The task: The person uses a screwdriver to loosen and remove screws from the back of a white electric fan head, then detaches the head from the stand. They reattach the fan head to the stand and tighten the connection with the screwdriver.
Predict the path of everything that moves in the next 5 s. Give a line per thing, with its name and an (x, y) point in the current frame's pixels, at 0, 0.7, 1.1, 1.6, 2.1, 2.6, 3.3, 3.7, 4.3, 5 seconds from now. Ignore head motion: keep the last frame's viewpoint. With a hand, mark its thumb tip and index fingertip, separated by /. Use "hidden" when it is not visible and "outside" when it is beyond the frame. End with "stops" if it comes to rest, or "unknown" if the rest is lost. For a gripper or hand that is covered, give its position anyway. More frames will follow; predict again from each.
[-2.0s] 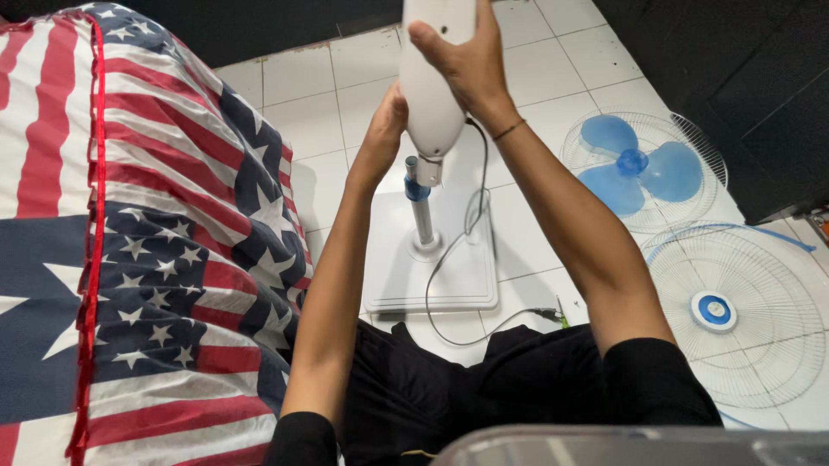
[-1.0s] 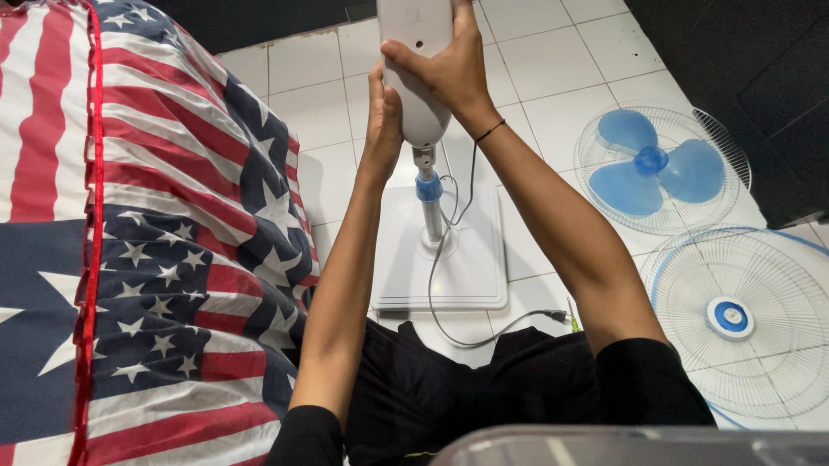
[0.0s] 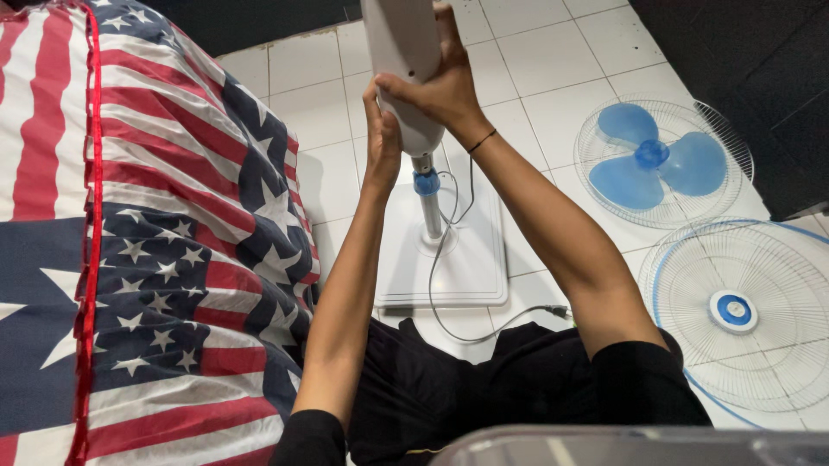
white fan head with power cord: (405, 67) (400, 74) (396, 77) (395, 77) (395, 75) (394, 75) (395, 75) (390, 83) (378, 83) (365, 83)
left hand: (384, 120)/(380, 76) (380, 121)/(373, 80) (380, 136)/(375, 97) (398, 156)/(428, 155) (398, 158)/(427, 154) (397, 159)/(426, 158) (402, 160)/(424, 155) (394, 159)/(417, 152) (391, 160)/(411, 148) (389, 162)/(410, 152)
right hand: (375, 84)/(412, 16) (373, 86)/(410, 14) (369, 91)/(407, 21) (364, 86)/(402, 13) (366, 84)/(408, 5) (367, 85)/(405, 9) (380, 98)/(424, 4) (549, 220)/(592, 148) (648, 310)/(658, 296) (598, 308)/(601, 301)

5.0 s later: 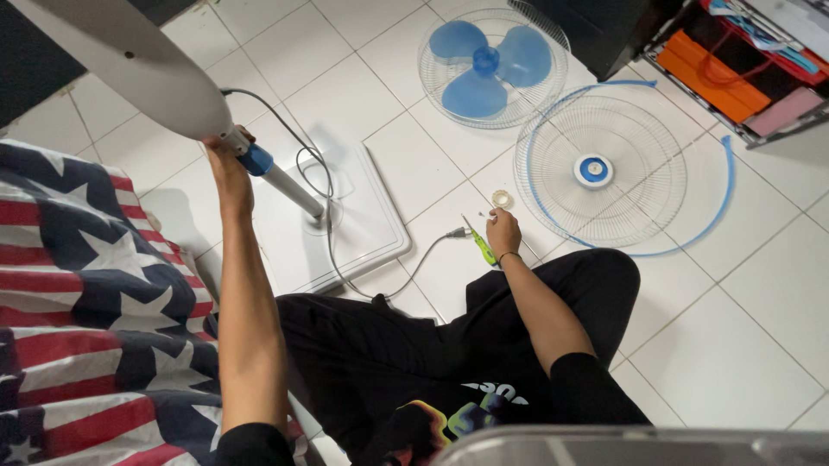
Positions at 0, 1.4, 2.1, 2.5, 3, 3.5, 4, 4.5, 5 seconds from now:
white fan head with power cord: (136, 67) (181, 58) (189, 56) (188, 56) (190, 57) (184, 55) (187, 56) stops
small metal screw: (481, 214) (262, 155) (241, 145) stops
left hand: (204, 144)/(236, 129) (214, 136)/(252, 125) (218, 136)/(257, 124) stops
right hand: (487, 217)/(488, 210) (275, 163)/(278, 151) (259, 151)/(258, 147) (261, 148)/(260, 144) (263, 146)/(265, 147) (262, 144)/(272, 145) (263, 145)/(267, 143) stops

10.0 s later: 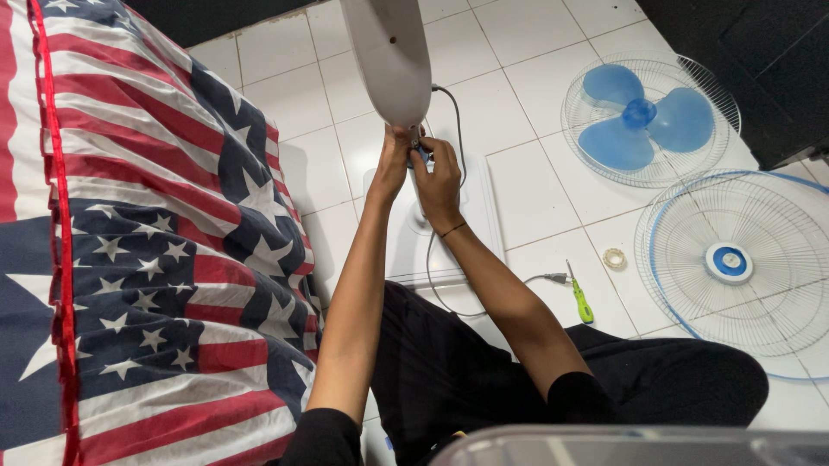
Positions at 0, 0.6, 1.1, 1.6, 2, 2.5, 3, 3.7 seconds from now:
white fan head with power cord: (390, 54) (378, 63) (376, 64) (375, 60) (378, 56) stops
green-handled screwdriver: (579, 295) (575, 294) (586, 298) (511, 251) (446, 216) (444, 204) (440, 198) (437, 196)
right hand: (413, 152)/(421, 142) (559, 306)/(585, 300) (578, 303)/(594, 304) (500, 259)/(507, 245) (441, 222)/(447, 199) (438, 212)/(446, 189) (435, 204)/(446, 189) (432, 201)/(445, 191)

